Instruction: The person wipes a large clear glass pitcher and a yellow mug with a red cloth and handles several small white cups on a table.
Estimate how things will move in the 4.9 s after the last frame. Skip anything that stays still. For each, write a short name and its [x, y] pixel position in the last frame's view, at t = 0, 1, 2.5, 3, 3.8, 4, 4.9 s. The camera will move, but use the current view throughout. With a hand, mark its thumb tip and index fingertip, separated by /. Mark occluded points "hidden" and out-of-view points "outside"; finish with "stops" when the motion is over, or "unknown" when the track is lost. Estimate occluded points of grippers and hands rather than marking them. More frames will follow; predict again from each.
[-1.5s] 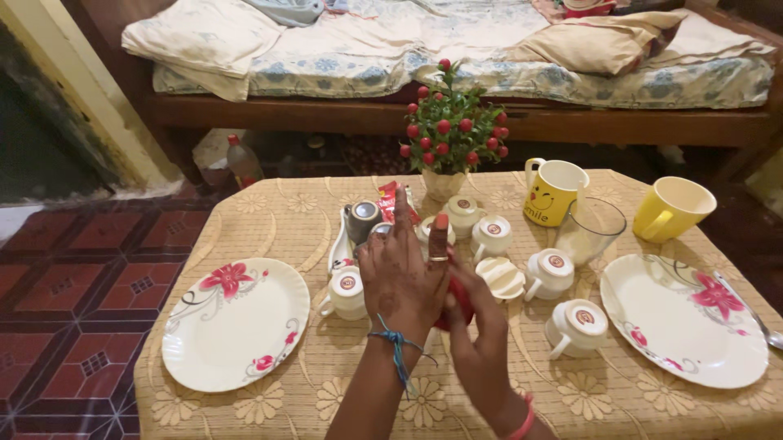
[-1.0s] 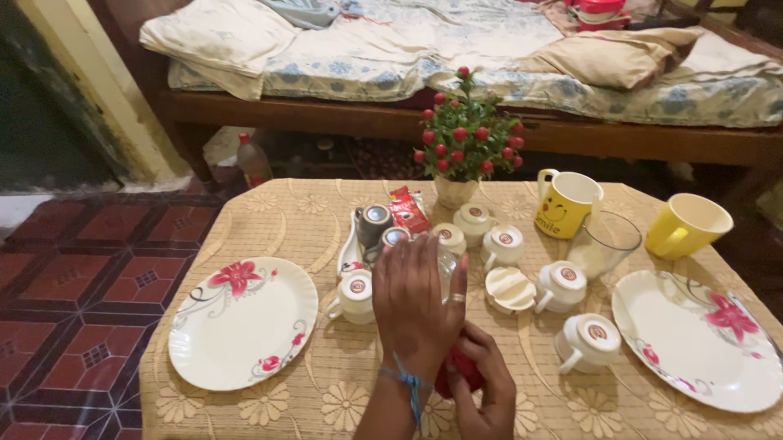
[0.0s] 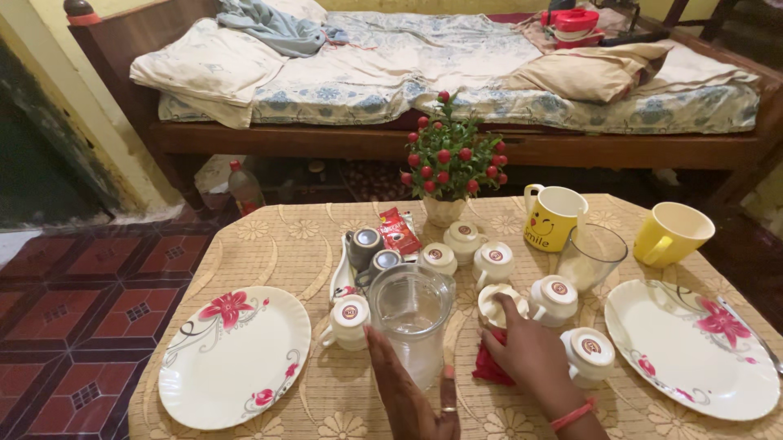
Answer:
red cloth: [492, 358] [510, 399] [483, 357] [479, 400] [499, 377] [500, 394] [473, 392]
round cream plastic lid: [499, 303] [492, 337] [472, 351] [475, 347] stops
left hand: [446, 366]/[374, 334] [475, 346]/[473, 320] [459, 323]/[491, 325] [450, 316]/[481, 318] [454, 319]/[486, 325] stops
right hand: [481, 333]/[500, 296] [489, 364]/[507, 352] [476, 380]/[490, 336] [480, 415]/[468, 386] [496, 398]/[501, 371] [503, 418]/[496, 382] [468, 413]/[471, 373]

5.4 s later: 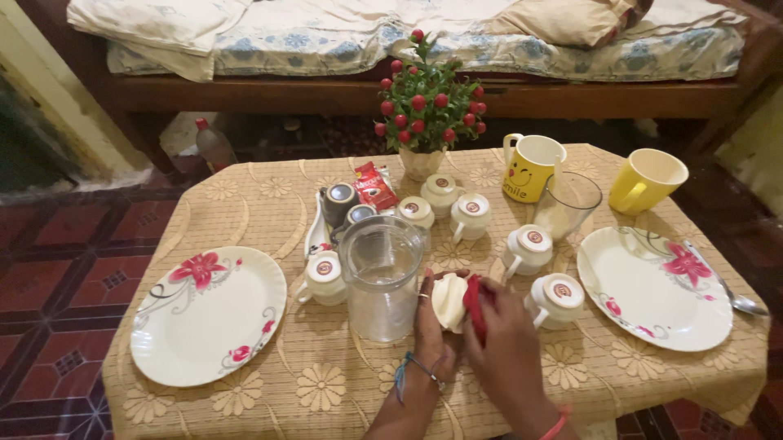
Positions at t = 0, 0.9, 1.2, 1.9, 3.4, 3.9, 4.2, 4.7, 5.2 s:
red cloth: [476, 308] [446, 286] [443, 313] [447, 294] [446, 338] [479, 307] [473, 335] [463, 289] [451, 343]
left hand: [427, 272]/[457, 275] [429, 292]/[459, 275] [428, 274]/[467, 277] [431, 279]/[463, 274] [425, 275]/[450, 279] [423, 278]/[446, 278] [423, 276]/[447, 279] [429, 279]/[454, 271] [422, 279]/[450, 279]
right hand: [466, 320]/[479, 291] [440, 303]/[446, 264] [446, 349]/[438, 310] [439, 324]/[445, 273] [442, 355]/[450, 317] [467, 315]/[488, 285] [465, 344]/[473, 316] [449, 307]/[457, 273] [463, 374]/[453, 342]

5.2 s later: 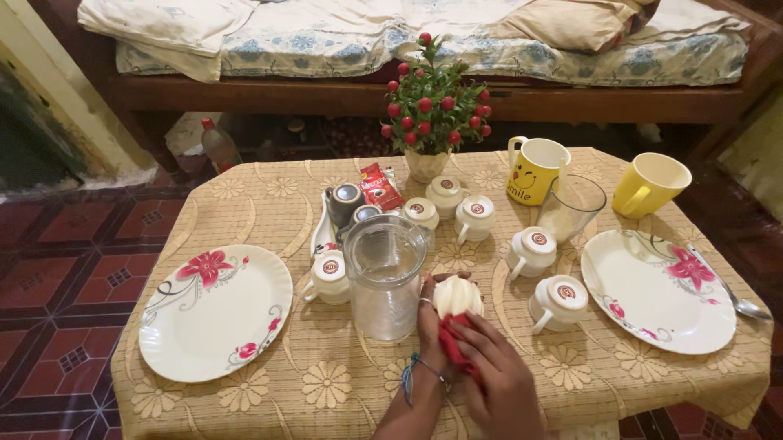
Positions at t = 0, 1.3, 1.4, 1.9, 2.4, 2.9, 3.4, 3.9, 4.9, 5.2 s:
red cloth: [456, 341] [492, 295] [471, 290] [455, 319] [486, 296] [475, 337] [478, 303] [521, 316] [505, 281] [514, 291]
round cream plastic lid: [458, 299] [460, 306] [452, 304] [456, 296] [456, 305] [457, 302] [451, 296] [486, 284] [488, 294] [484, 294]
left hand: [427, 278]/[454, 278] [432, 275]/[457, 276] [435, 275]/[469, 272] [426, 276]/[452, 281] [429, 277]/[452, 278] [426, 274]/[452, 280] [428, 277]/[463, 257] [517, 303]/[465, 256] [517, 310]/[483, 270] [515, 309]/[476, 270]
right hand: [467, 372]/[459, 340] [496, 325]/[498, 288] [465, 317]/[473, 278] [453, 346]/[460, 314] [483, 316]/[486, 283] [476, 366]/[477, 332] [455, 323]/[481, 278] [520, 294]/[505, 281] [513, 254]/[490, 257] [525, 277]/[502, 273]

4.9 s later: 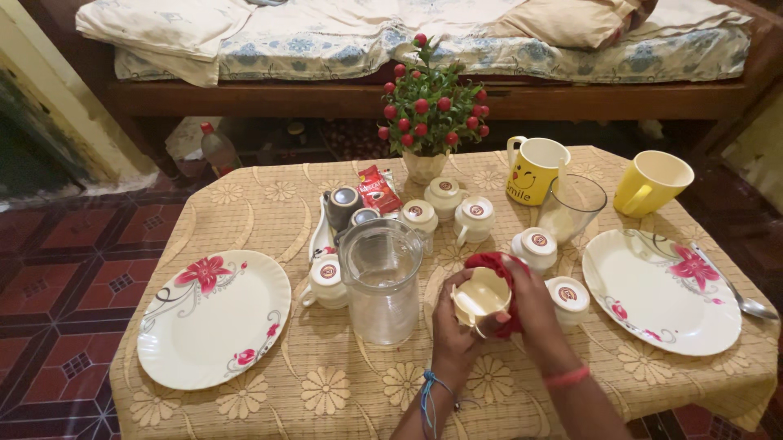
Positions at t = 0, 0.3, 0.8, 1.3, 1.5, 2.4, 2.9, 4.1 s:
red cloth: [499, 284] [509, 293] [561, 306] [502, 287] [496, 304] [486, 281] [489, 289] [454, 315]
round cream plastic lid: [481, 297] [477, 297] [475, 294] [463, 286] [458, 288] [478, 314] [456, 295] hidden
left hand: [509, 313]/[476, 273] [508, 312]/[470, 272] [496, 309]/[465, 274] [445, 285]/[451, 267] [426, 286]/[459, 279] [444, 289]/[475, 281] [437, 281]/[453, 269] [416, 293]/[467, 282]
right hand: [507, 256]/[484, 259] [519, 279]/[496, 275] [597, 280]/[569, 274] [470, 307]/[484, 267] [461, 312]/[485, 281] [466, 285]/[464, 276] [466, 289]/[476, 275] [454, 335]/[457, 295]

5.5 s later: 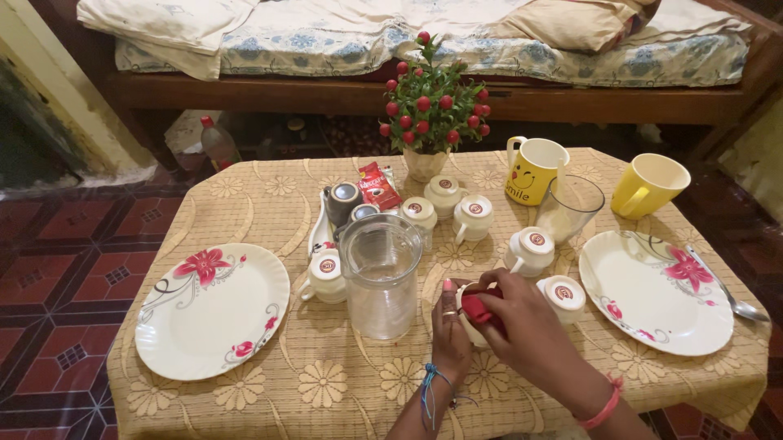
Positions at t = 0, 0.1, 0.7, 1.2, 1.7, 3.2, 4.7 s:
red cloth: [481, 308] [484, 306] [492, 328] [494, 335] [458, 292] [490, 299] [469, 301]
left hand: [443, 287]/[478, 293] [447, 286]/[478, 292] [454, 290]/[480, 292] [451, 286]/[481, 292] [468, 304]/[463, 282] [450, 288]/[475, 291] [453, 295]/[463, 288]
right hand: [481, 324]/[475, 303] [481, 321]/[478, 301] [474, 340]/[483, 315] [503, 353]/[498, 326] [462, 319]/[458, 281] [485, 302]/[486, 292] [457, 304]/[471, 304]

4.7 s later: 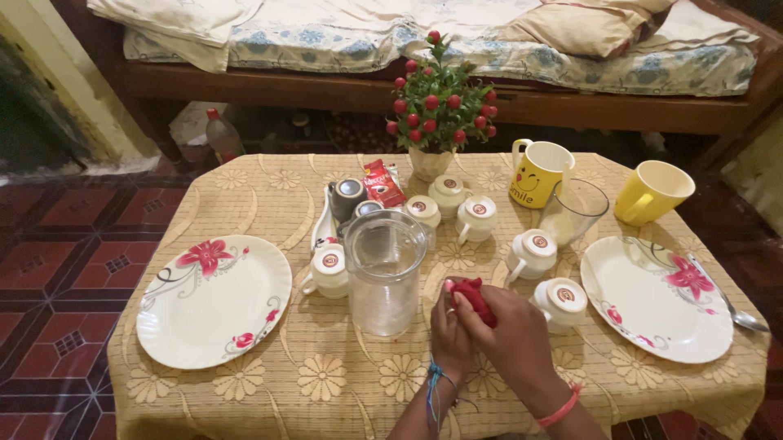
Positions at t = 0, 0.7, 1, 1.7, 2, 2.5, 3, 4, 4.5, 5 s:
red cloth: [472, 299] [520, 269] [504, 261] [482, 276] [485, 281] [473, 271] [477, 291] [454, 255] [468, 259] [456, 275]
round cream plastic lid: hidden [495, 292] [487, 291] [459, 288] [464, 283] [452, 284] [454, 280] [466, 287] [473, 290] [504, 263]
left hand: [456, 294]/[466, 287] [456, 281]/[470, 298] [464, 277]/[470, 285] [464, 282]/[461, 277] [468, 282]/[466, 279] [457, 289]/[455, 272] [454, 278]/[460, 270] [463, 290]/[454, 265] [467, 296]/[462, 267] [520, 285]/[509, 266]
right hand: [460, 303]/[474, 303] [524, 264]/[509, 276] [508, 249]/[500, 247] [479, 301]/[484, 269] [479, 296]/[493, 289] [475, 301]/[478, 271] [470, 290]/[491, 294] [464, 263]/[461, 251] [486, 252]/[475, 266] [533, 246]/[498, 242]

